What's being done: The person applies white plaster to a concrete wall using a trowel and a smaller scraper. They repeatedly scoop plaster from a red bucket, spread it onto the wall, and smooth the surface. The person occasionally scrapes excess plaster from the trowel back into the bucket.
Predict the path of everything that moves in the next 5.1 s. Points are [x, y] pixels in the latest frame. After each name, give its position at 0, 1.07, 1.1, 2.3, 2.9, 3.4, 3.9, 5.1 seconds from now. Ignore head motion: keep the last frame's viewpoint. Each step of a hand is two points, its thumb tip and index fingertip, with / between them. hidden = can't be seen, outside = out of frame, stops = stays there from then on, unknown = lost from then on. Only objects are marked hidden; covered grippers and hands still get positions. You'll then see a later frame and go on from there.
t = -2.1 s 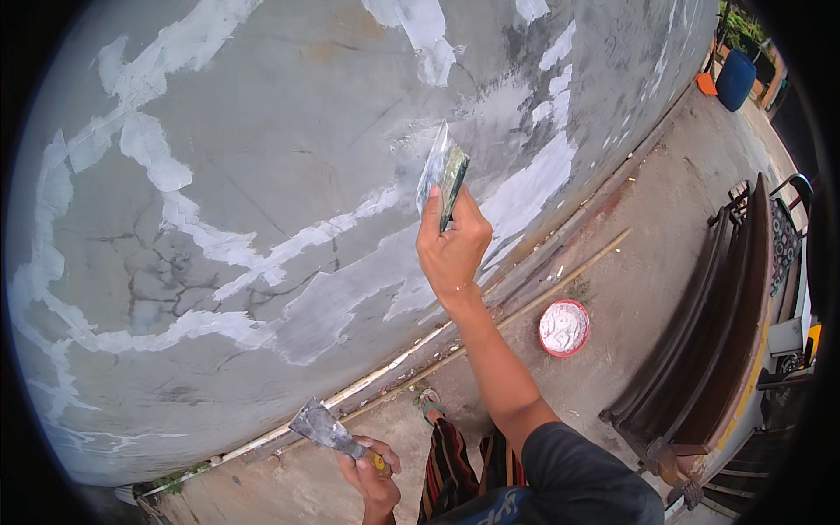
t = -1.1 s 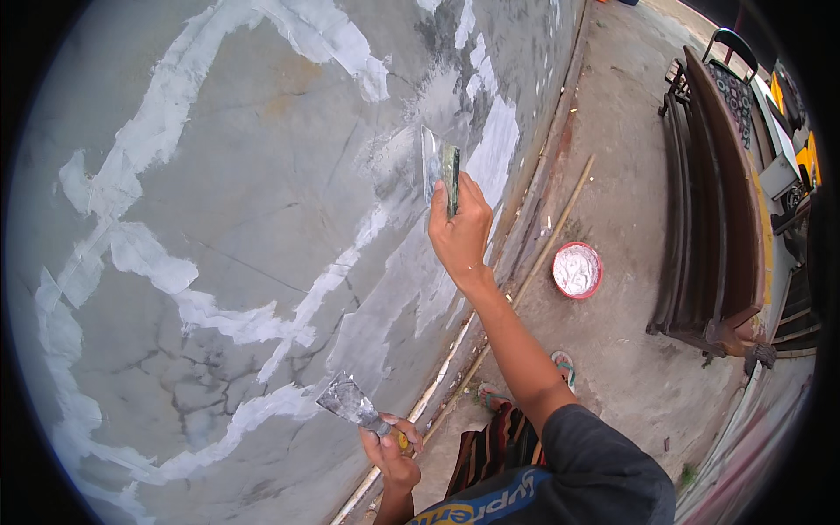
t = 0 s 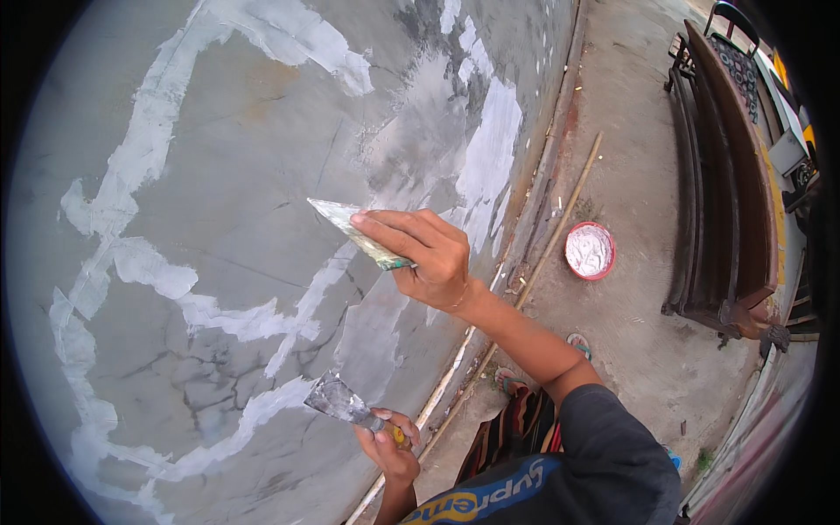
wide rectangular plastering blade with green grip: [365, 232] [420, 198] [423, 199] [412, 184] [443, 111] [377, 255] [514, 277] [498, 332]
putty knife with yellow handle: [352, 408] [382, 403] [384, 402] [473, 420] [454, 412] [397, 404] [449, 341] [487, 352]
left hand: [374, 432]/[382, 411] [403, 423]/[407, 409] [404, 423]/[408, 408] [499, 432]/[498, 419] [477, 426]/[478, 412] [417, 422]/[423, 409] [448, 362]/[466, 359] [490, 358]/[504, 351]
right hand: [392, 241]/[361, 215] [440, 200]/[399, 195] [444, 206]/[403, 203] [425, 190]/[386, 190] [453, 135]/[433, 108] [402, 263]/[370, 238] [519, 291]/[511, 271] [510, 367]/[502, 360]

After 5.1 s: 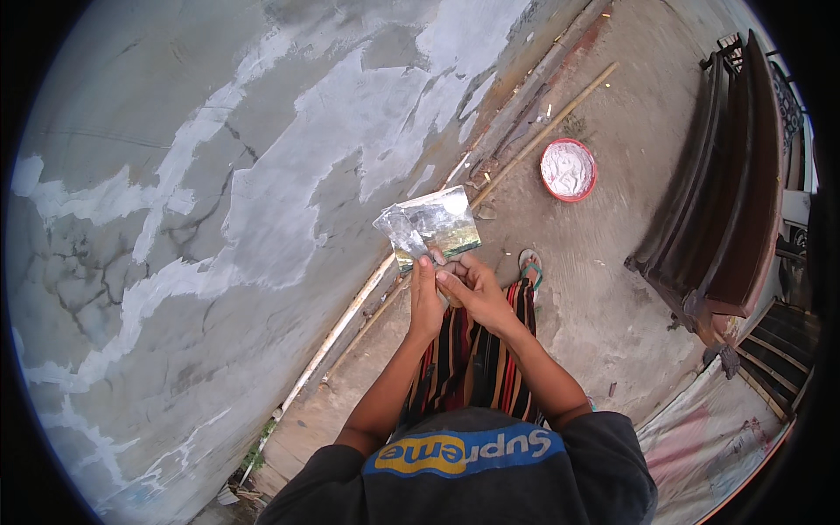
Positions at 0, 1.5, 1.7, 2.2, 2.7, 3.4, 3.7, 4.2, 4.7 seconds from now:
wide rectangular plastering blade with green grip: [436, 227] [399, 214] [413, 215] [421, 209] [436, 208] [415, 231] [418, 229] [414, 226] [413, 202]
putty knife with yellow handle: [417, 248] [474, 212] [472, 200] [480, 206] [470, 189] [484, 164] [476, 186] [455, 208] [481, 239]
left hand: [419, 257]/[439, 252] [407, 234]/[408, 233] [419, 239]/[419, 238] [421, 232]/[423, 233] [426, 244]/[429, 245] [404, 258]/[418, 237] [402, 257]/[401, 229] [409, 232]/[406, 226] [398, 226]/[405, 212]
right hand: [441, 275]/[435, 263] [494, 235]/[484, 215] [493, 225]/[483, 204] [502, 225]/[493, 208] [490, 203]/[482, 185] [504, 187]/[502, 166] [490, 203]/[486, 189] [465, 236]/[462, 211] [492, 257]/[487, 242]

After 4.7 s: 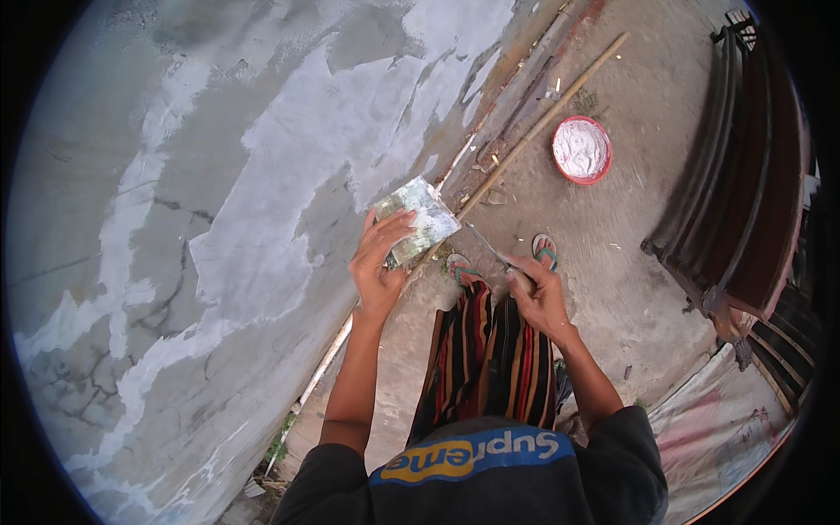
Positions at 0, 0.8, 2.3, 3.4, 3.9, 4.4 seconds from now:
wide rectangular plastering blade with green grip: [415, 220] [415, 251] [412, 252] [411, 248] stops
putty knife with yellow handle: [496, 255] [489, 215] [494, 224] [492, 226] [493, 219] [494, 219]
left hand: [399, 249]/[406, 235] [411, 269]/[405, 268] [406, 263]/[399, 265] [404, 259]/[398, 259] [403, 255]/[400, 255] unknown
right hand: [509, 276]/[503, 257] [507, 224]/[494, 209] [514, 231]/[502, 217] stops

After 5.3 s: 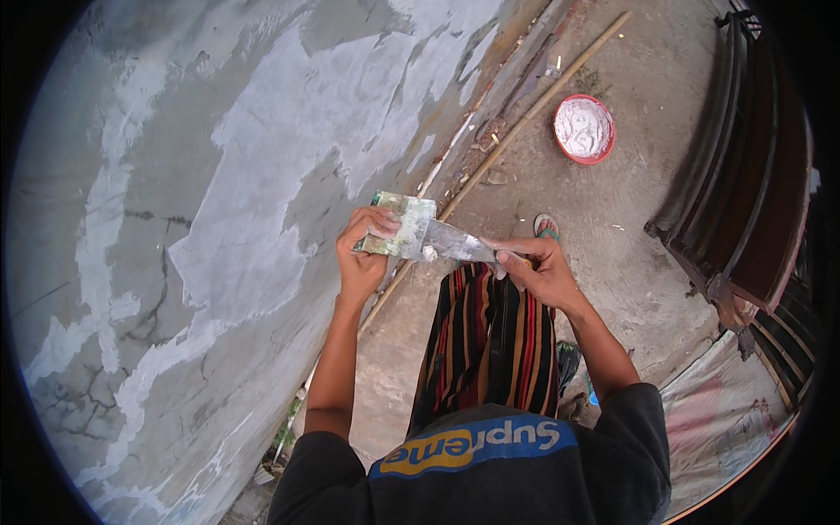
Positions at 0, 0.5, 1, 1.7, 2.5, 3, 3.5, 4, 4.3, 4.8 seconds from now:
wide rectangular plastering blade with green grip: [398, 226] [401, 227] [418, 221] [430, 280] [533, 233] [591, 202] [612, 202] [633, 230] [623, 229] [624, 224]
putty knife with yellow handle: [475, 249] [473, 251] [500, 205] [448, 180] [510, 238] [579, 222] [590, 220] [537, 177] [544, 167] [553, 164]
left hand: [388, 240]/[386, 238] [389, 240]/[389, 238] [410, 228]/[410, 221] [411, 273]/[415, 268] [520, 251]/[529, 245] [584, 210]/[583, 208] [593, 211]/[601, 217] [546, 165]/[539, 171] [548, 159]/[547, 161] [560, 150]/[556, 150]
right hand: [501, 255]/[485, 239] [495, 257]/[480, 245] [522, 227]/[514, 206] [467, 196]/[458, 179] [534, 252]/[538, 235] [637, 222]/[627, 227] [619, 214]/[614, 212] [645, 229]/[639, 228] [633, 229]/[628, 227] [634, 225]/[630, 222]

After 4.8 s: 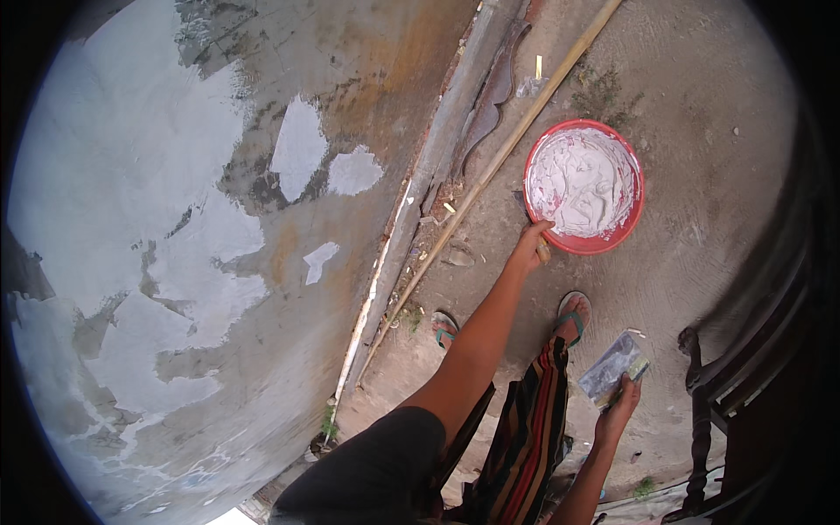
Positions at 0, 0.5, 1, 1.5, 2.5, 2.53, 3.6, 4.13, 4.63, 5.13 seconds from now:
wide rectangular plastering blade with green grip: [613, 369] [609, 365] [630, 376] [688, 491] [501, 497] [499, 497] [541, 476] [466, 483] outside hidden
putty knife with yellow handle: [538, 244] [546, 216] [538, 185] [509, 224] [336, 422] [336, 422] [350, 441] [351, 422] [342, 346] [349, 295]
red plaster bucket: [584, 186] [603, 176] [620, 183] [612, 355] outside outside outside outside [436, 455] [411, 286]
left hand: [550, 222]/[549, 218] [562, 194]/[544, 187] [567, 203]/[554, 186] [468, 353]/[483, 298] [406, 510]/[385, 415] [405, 510]/[386, 415] outside/[409, 444] [407, 509]/[405, 411] [391, 414]/[394, 352] [388, 333]/[386, 299]
right hand: [625, 378]/[628, 363] [624, 370]/[624, 359] [642, 377]/[641, 367] [683, 512]/[701, 481] [502, 510]/[520, 491] [501, 510]/[519, 491] [546, 490]/[560, 469] [473, 495]/[487, 468] outside unknown

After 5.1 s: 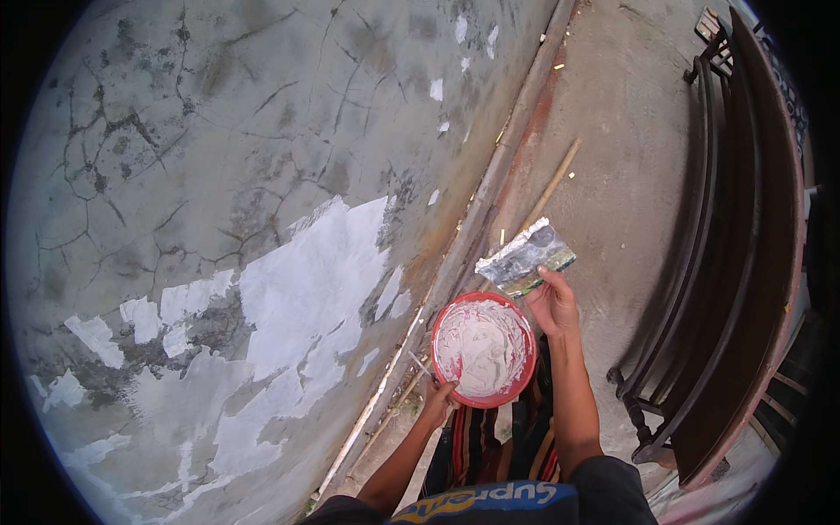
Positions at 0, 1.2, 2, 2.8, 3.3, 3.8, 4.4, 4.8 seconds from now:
wide rectangular plastering blade with green grip: [526, 259] [355, 30] [357, 27] [383, 92] [357, 60] [386, 133] [370, 145] [345, 41]
putty knife with yellow handle: [427, 370] [441, 362] [450, 353] [469, 322] [465, 281] [466, 255] [472, 266] [470, 267]
red plaster bucket: [483, 349] [491, 325] [510, 321] [515, 277] [504, 242] [500, 223] [504, 233] [499, 233]
left hand: [454, 381]/[442, 371] [472, 364]/[458, 361] [485, 360]/[470, 355] [499, 321]/[486, 317] [487, 280]/[478, 277] [486, 256]/[479, 250] [490, 268]/[486, 260] [488, 267]/[483, 258]
right hand: [541, 270]/[530, 249] [381, 62]/[347, 16] [393, 48]/[356, 15] [408, 87]/[360, 89] [393, 54]/[336, 55] [407, 114]/[367, 129] [393, 121]/[358, 141] [384, 36]/[341, 41]

